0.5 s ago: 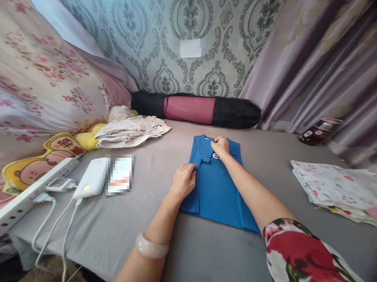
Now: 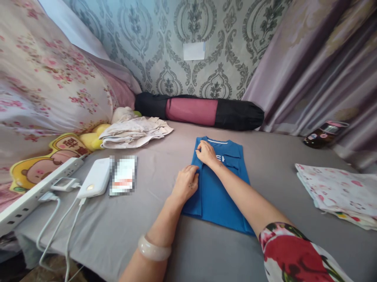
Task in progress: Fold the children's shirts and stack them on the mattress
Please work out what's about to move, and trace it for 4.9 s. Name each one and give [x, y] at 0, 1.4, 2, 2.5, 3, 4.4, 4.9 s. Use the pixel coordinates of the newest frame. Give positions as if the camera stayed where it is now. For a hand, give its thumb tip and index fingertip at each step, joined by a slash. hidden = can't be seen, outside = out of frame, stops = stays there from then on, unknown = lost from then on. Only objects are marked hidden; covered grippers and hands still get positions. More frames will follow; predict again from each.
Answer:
left hand: [196, 175]/[201, 169] [194, 175]/[198, 170] [194, 175]/[198, 170] [195, 175]/[198, 170] [206, 181]/[204, 170] [202, 202]/[194, 190] [184, 207]/[196, 194]
right hand: [199, 150]/[197, 149] [194, 145]/[199, 139] [194, 147]/[200, 140] [194, 150]/[198, 144] [225, 162]/[228, 154] [257, 216]/[251, 207] [267, 229]/[246, 207]

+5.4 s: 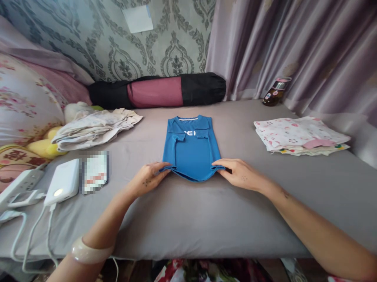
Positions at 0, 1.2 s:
left hand: [169, 171]/[173, 167] [173, 157]/[173, 149]
right hand: [221, 169]/[211, 166] [217, 156]/[214, 149]

